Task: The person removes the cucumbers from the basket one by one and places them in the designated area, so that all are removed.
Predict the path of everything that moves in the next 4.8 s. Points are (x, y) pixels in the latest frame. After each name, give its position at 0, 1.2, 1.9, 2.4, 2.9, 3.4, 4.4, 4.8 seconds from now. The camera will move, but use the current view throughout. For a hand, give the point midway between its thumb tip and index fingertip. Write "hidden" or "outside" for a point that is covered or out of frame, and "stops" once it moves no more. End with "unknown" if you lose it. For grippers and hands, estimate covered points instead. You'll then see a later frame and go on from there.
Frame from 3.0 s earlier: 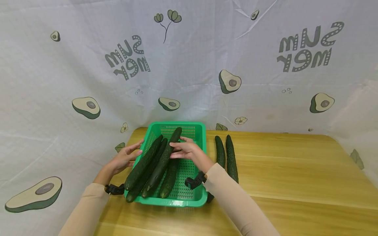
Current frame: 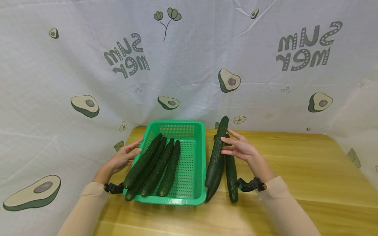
dark green cucumber: (217, 151) (233, 162) (236, 163) (236, 162) (236, 161) (236, 161) (235, 164) (230, 160)
right hand: (232, 135) (248, 145) (250, 147) (250, 148) stops

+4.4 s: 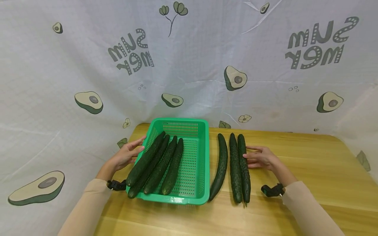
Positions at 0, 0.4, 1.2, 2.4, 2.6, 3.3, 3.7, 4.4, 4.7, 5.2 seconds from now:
right hand: (253, 152) (255, 150) (247, 131) (195, 131) (191, 133) (187, 142) (186, 147) (187, 151) stops

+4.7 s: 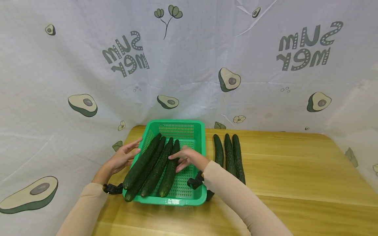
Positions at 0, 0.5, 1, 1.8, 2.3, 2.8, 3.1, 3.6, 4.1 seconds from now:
dark green cucumber: (171, 168) (171, 168) (171, 166) (170, 158) (173, 153) (178, 151) (185, 150) (198, 151) (210, 152)
right hand: (183, 154) (183, 155) (183, 152) (182, 144) (186, 138) (193, 136) (199, 134) (211, 135) (222, 137)

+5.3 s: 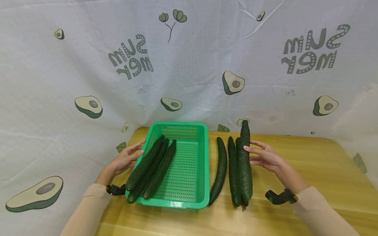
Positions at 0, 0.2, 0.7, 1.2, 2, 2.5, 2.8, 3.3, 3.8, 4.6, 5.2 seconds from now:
dark green cucumber: (245, 160) (246, 161) (249, 165) (251, 168) (251, 168) (252, 168) (252, 168) (251, 168) (252, 168) (248, 164) (248, 164)
right hand: (256, 144) (258, 145) (261, 150) (262, 154) (264, 156) (263, 156) (262, 157) (261, 158) (262, 160) (263, 152) (246, 132)

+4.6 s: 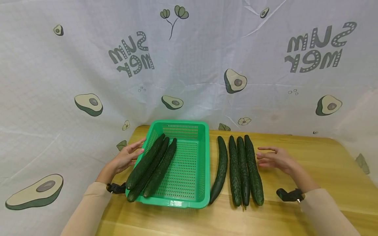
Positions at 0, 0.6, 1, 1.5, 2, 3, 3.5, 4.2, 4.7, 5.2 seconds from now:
right hand: (265, 152) (248, 132) (225, 123) (195, 128) (177, 136) (163, 146) (162, 145) (161, 147) stops

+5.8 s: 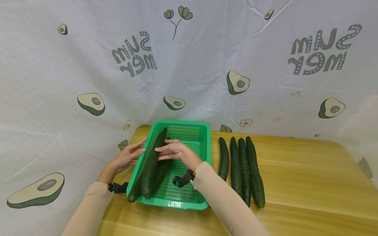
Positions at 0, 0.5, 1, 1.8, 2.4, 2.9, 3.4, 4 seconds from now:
large dark green cucumber: (152, 162) (156, 158) (162, 153) (182, 149) (201, 152) (217, 157) (231, 164) (252, 173)
right hand: (167, 145) (171, 140) (179, 133) (201, 132) (220, 136) (233, 141) (247, 146) (264, 155)

